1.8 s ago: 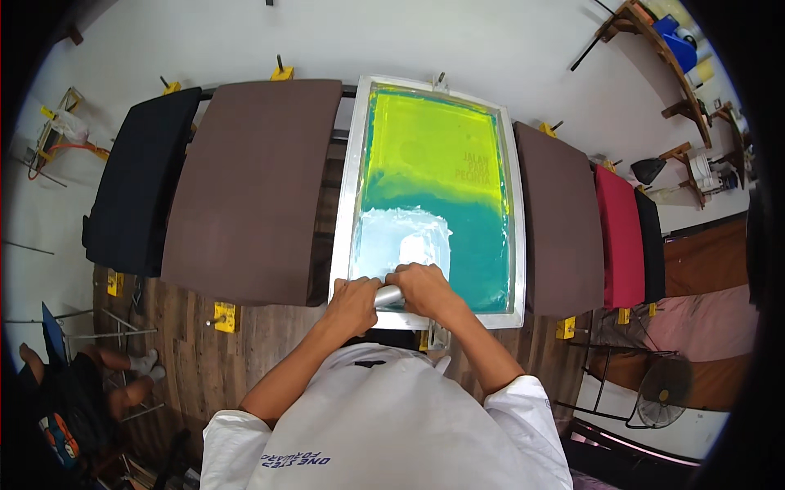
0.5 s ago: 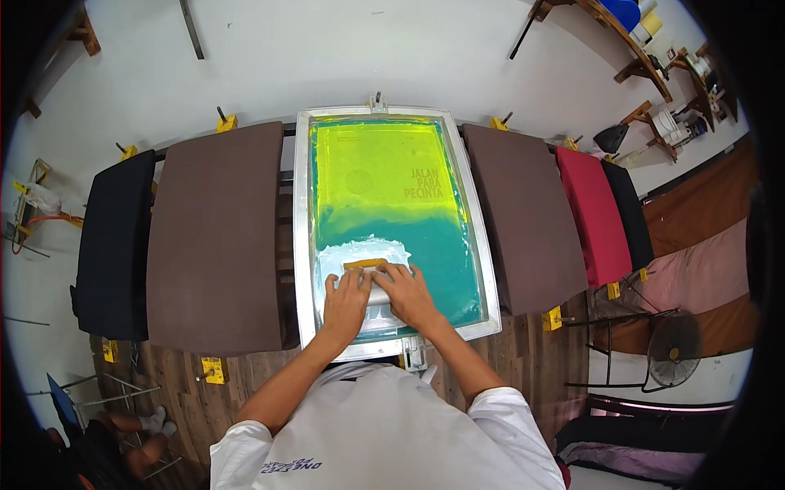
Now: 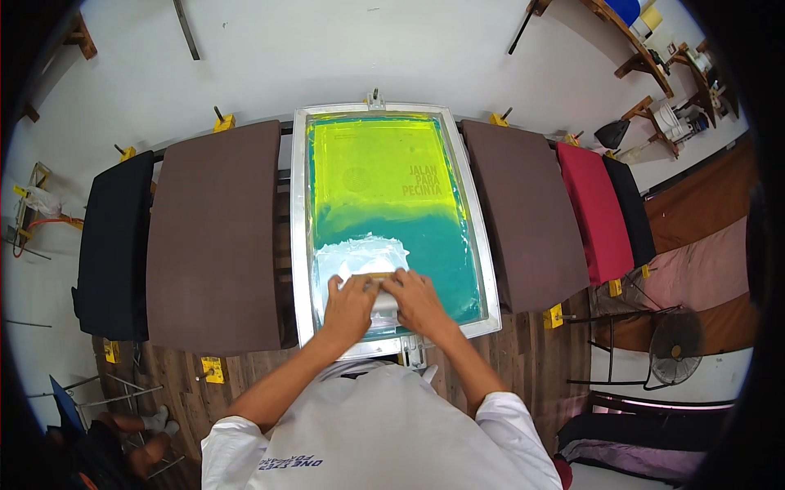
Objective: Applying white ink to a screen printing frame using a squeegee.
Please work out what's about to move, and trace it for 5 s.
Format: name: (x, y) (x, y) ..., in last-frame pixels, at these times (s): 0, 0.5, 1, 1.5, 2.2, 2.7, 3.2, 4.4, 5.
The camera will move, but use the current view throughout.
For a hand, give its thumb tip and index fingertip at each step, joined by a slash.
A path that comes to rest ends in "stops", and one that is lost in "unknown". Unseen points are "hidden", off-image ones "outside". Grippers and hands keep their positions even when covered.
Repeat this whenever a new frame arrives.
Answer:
metal-handled squeegee: (380, 292) (382, 263) (385, 327) (371, 289) (354, 272) (372, 335) (372, 320) (376, 295) (372, 281)
left hand: (361, 302)/(375, 281) (358, 266)/(374, 257) (362, 325)/(381, 319) (349, 298)/(364, 278) (333, 281)/(349, 263) (347, 341)/(364, 318) (352, 336)/(366, 316) (353, 312)/(370, 288) (349, 294)/(362, 276)
right hand: (402, 306)/(383, 283) (398, 268)/(386, 252) (403, 337)/(391, 316) (391, 293)/(374, 279) (373, 274)/(359, 262) (392, 332)/(376, 317) (394, 342)/(377, 313) (398, 310)/(381, 288) (392, 293)/(375, 272)

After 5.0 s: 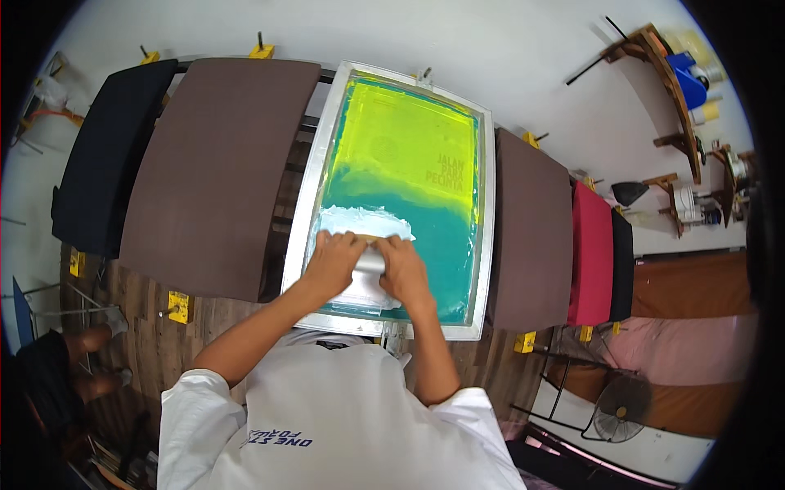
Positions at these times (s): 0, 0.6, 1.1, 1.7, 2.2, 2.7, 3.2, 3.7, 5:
metal-handled squeegee: (370, 257) (374, 263) (368, 271) (364, 301) (356, 314) (364, 275) (364, 258) (359, 298) (369, 242)
left hand: (343, 263)/(362, 249) (346, 268)/(368, 252) (340, 277)/(362, 261) (336, 307)/(359, 288) (331, 326)/(352, 304) (334, 285)/(358, 265) (337, 267)/(362, 247) (332, 309)/(356, 286) (348, 243)/(361, 233)
right hand: (387, 274)/(376, 249) (392, 278)/(381, 256) (387, 285)/(375, 265) (384, 312)/(373, 290) (375, 333)/(365, 305) (379, 292)/(370, 268) (383, 272)/(373, 252) (381, 312)/(369, 287) (383, 252)/(377, 234)

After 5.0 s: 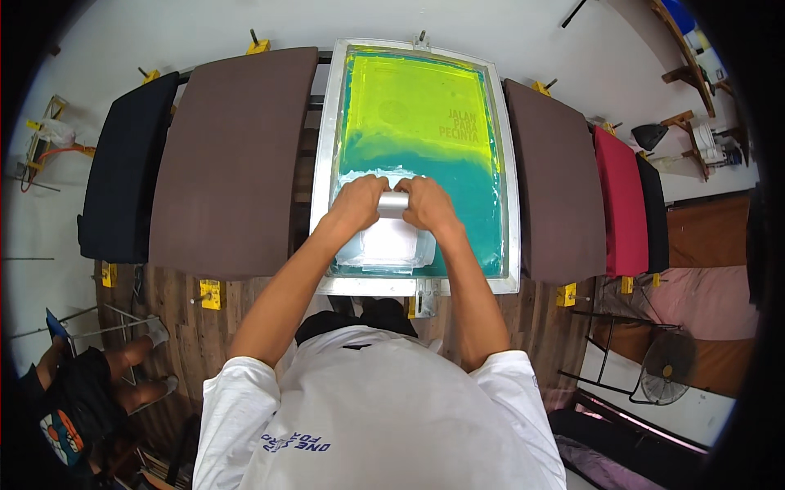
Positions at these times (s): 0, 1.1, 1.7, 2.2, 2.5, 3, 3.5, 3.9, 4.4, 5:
metal-handled squeegee: (392, 202) (389, 225) (396, 275) (390, 275) (389, 246) (390, 208) (391, 265) (392, 274) (392, 187) (392, 213)
left hand: (371, 206)/(383, 194) (370, 224)/(381, 214) (369, 279)/(384, 262) (365, 286)/(385, 259) (361, 268)/(384, 238) (364, 220)/(383, 200) (365, 270)/(383, 253) (368, 285)/(386, 263) (369, 197)/(380, 189) (369, 221)/(384, 209)
right hand: (409, 210)/(399, 194) (405, 231)/(398, 213) (414, 284)/(402, 264) (410, 289)/(397, 263) (407, 261)/(397, 240) (409, 218)/(399, 201) (413, 271)/(400, 253) (410, 288)/(398, 261) (412, 200)/(398, 185) (411, 227)/(397, 208)

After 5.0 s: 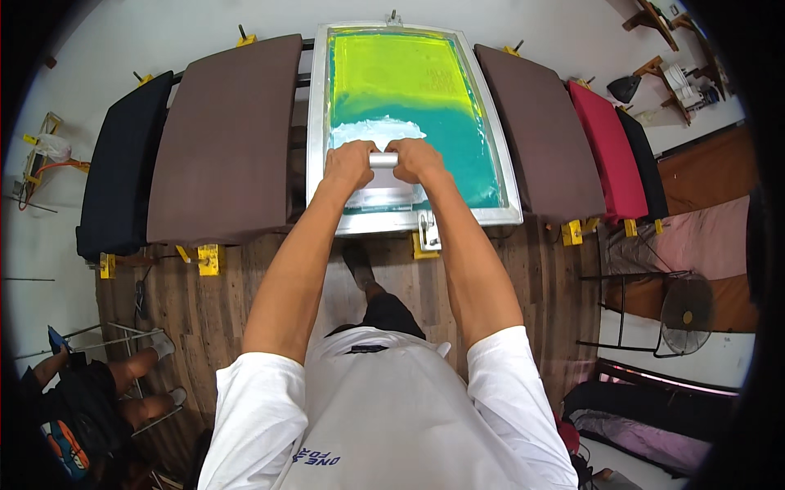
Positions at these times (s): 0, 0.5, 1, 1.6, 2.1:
metal-handled squeegee: (383, 159) (386, 183) (389, 196) (387, 205) (388, 205)
left hand: (361, 169)/(375, 157) (364, 195)/(375, 180) (366, 206)/(379, 190) (377, 231)/(379, 202) (375, 229)/(381, 200)
right hand: (403, 169)/(388, 156) (406, 192)/(391, 176) (447, 231)/(459, 214) (440, 234)/(430, 247) (439, 234)/(432, 245)

